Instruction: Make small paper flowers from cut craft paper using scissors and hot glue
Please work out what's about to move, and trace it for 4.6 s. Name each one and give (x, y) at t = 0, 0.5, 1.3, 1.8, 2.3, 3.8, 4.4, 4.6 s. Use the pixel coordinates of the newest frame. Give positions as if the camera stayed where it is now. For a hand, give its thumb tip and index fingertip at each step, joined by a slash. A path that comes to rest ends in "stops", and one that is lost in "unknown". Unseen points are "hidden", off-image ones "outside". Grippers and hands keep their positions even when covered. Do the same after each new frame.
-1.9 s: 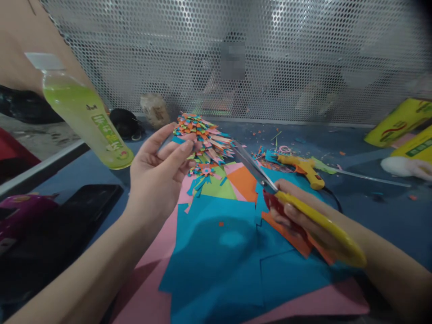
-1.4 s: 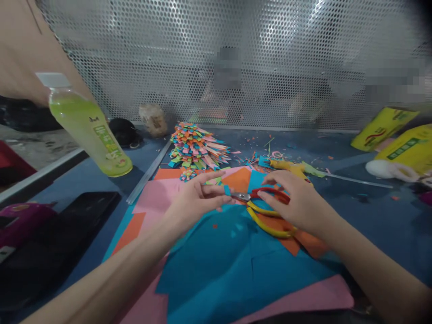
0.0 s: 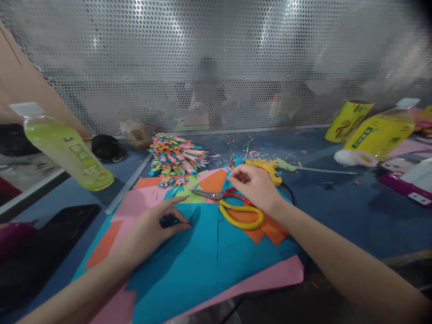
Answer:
yellow hot glue gun: (266, 168) (266, 168) (266, 168) (266, 168) (266, 168) (254, 149) (234, 161) (234, 161)
small blue paper piece: (229, 175) (231, 169) (235, 164) (221, 190) hidden (206, 195) (192, 184) (193, 184)
left hand: (189, 223)/(188, 218) (186, 214)/(186, 186) (230, 158)/(231, 157) (214, 195)/(216, 196) (221, 222)/(229, 224) (207, 199)/(207, 197) (194, 187)/(195, 189) (195, 187)/(196, 189)
right hand: (229, 178)/(232, 183) (233, 172)/(234, 176) (238, 167)/(239, 170) (224, 184)/(226, 188) (223, 194)/(222, 196) (253, 162)/(260, 159) (236, 180)/(244, 163) (238, 180)/(245, 162)

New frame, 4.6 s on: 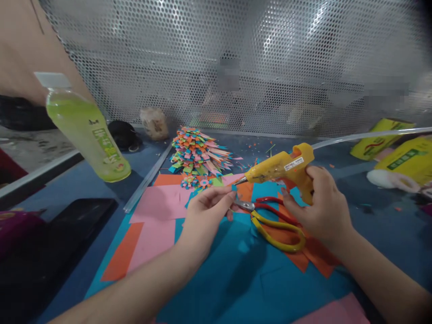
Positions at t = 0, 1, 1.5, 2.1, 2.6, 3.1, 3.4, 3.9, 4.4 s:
yellow hot glue gun: (286, 167) (284, 169) (283, 168) (286, 162) (291, 173) (283, 175) (281, 174) (293, 177) (293, 177)
small blue paper piece: (234, 188) (232, 188) (232, 188) (233, 188) (234, 187) (247, 201) (257, 211) (264, 219) (265, 218)
left hand: (237, 192)/(235, 194) (235, 191)/(234, 193) (235, 192)/(234, 194) (236, 192)/(236, 195) (238, 193)/(236, 196) (249, 204)/(247, 205) (260, 217)/(257, 217) (265, 223)/(264, 223) (262, 221)/(266, 222)
right hand: (284, 189)/(297, 170) (284, 188)/(294, 173) (286, 188)/(295, 172) (286, 182)/(297, 169) (290, 182)/(302, 181) (283, 180)/(299, 179) (276, 176)/(282, 172) (212, 185)/(207, 178) (205, 181)/(199, 176)

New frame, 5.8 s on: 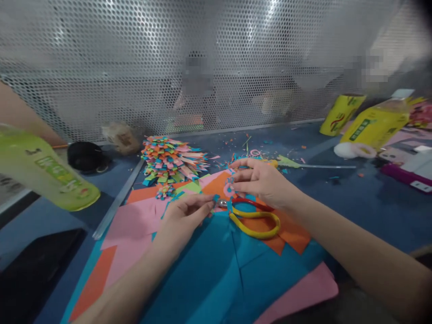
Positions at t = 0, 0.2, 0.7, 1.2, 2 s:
small blue paper piece: (216, 198) (221, 202) stops
left hand: (217, 203)/(215, 201) (223, 208)/(220, 205) (224, 207)/(221, 207) stops
right hand: (231, 188)/(232, 169) (230, 192)/(231, 172) (229, 193)/(230, 175) (229, 193)/(231, 175) (229, 197)/(231, 175)

